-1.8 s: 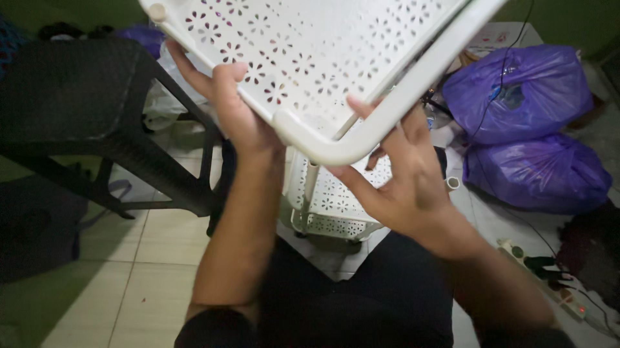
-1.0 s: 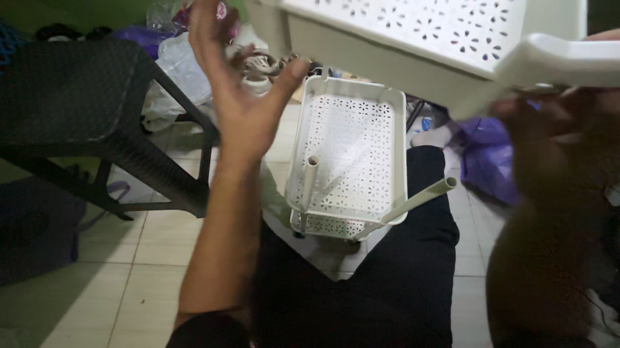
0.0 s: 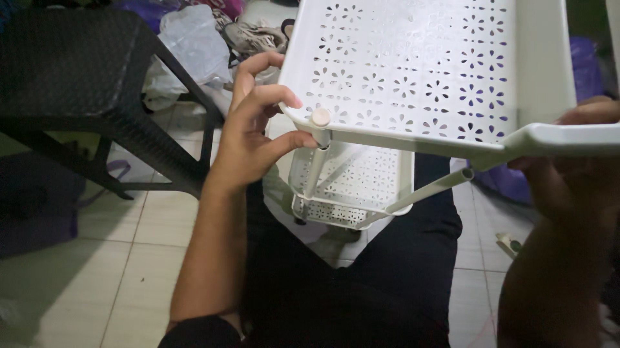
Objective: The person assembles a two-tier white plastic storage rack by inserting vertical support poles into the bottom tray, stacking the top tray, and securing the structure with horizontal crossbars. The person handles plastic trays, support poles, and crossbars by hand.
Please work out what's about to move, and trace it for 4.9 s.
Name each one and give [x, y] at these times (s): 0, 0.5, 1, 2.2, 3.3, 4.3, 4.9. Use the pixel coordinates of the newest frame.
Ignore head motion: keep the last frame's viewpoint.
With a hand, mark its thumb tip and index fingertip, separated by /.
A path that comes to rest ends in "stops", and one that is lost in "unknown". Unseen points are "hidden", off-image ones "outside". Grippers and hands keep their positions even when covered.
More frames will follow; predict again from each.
white perforated tray with handle: [421, 63] [420, 69] [416, 70] [414, 88] [400, 96] [332, 59] [339, 38]
white wheeled rack with poles: [353, 176] [353, 176] [353, 176] [348, 185] [354, 196] [310, 166] [352, 147]
left hand: [318, 146]/[297, 105] [318, 150]/[297, 110] [319, 151]/[300, 109] [457, 200]/[452, 178] [356, 229]/[351, 233] [311, 193]/[271, 170] [295, 164]/[275, 137]
right hand: [518, 154]/[548, 122] [509, 157]/[542, 130] [509, 158]/[538, 129] [487, 178]/[519, 148] [428, 202]/[422, 190] [397, 168]/[387, 146] [395, 166]/[385, 147]

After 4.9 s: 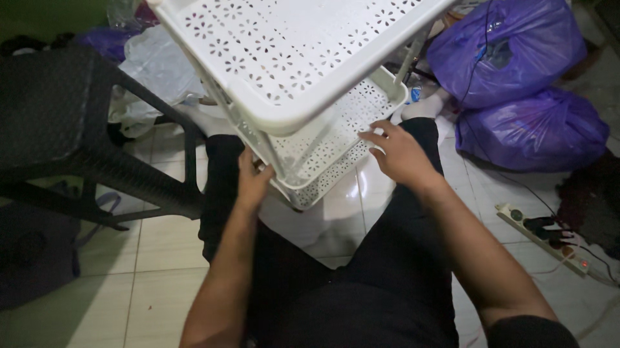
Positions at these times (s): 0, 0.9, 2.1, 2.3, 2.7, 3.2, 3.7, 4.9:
white perforated tray with handle: [295, 34] [311, 25] [309, 40] [305, 41] [314, 38] [312, 41] [310, 39] [316, 35]
white wheeled rack with poles: [329, 140] [329, 122] [327, 156] [335, 151] [326, 136] [342, 141] [350, 134] [373, 164]
left hand: [276, 165]/[253, 141] [293, 184]/[290, 184] [318, 182]/[276, 150] [299, 179]/[261, 145] [278, 162]/[253, 123] [270, 149]/[244, 115] [263, 131]/[262, 115] [433, 71]/[490, 15]
right hand: [372, 153]/[359, 135] [404, 123]/[401, 115] [345, 215]/[341, 208] [346, 214]/[344, 204] [314, 185]/[323, 155] [282, 152]/[281, 131] [283, 148]/[283, 133] [420, 95]/[434, 76]

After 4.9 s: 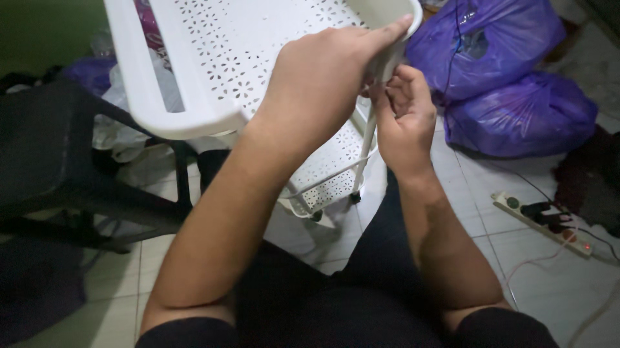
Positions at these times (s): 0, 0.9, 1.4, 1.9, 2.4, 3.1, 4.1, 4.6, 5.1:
white perforated tray with handle: [257, 43] [262, 42] [267, 44] [272, 50] [224, 50] [242, 45] [281, 52] outside hidden
white wheeled rack with poles: [334, 159] [334, 157] [308, 141] [305, 151] [289, 153] [289, 147] [291, 163] [296, 130] [299, 86]
left hand: [371, 65]/[408, 7] [362, 79]/[404, 17] [370, 195]/[384, 179] [325, 195]/[319, 177] [253, 176]/[244, 182] [260, 183]/[231, 162] [212, 165]/[220, 150] [207, 121]/[224, 120] [200, 62]/[223, 67]
right hand: [374, 88]/[385, 69] [374, 89]/[382, 80] [391, 109]/[383, 105] [362, 153]/[353, 152] [304, 218]/[297, 198] [334, 153]/[327, 139] [378, 123]/[369, 113] [385, 84]/[368, 89] [410, 32]/[378, 38]

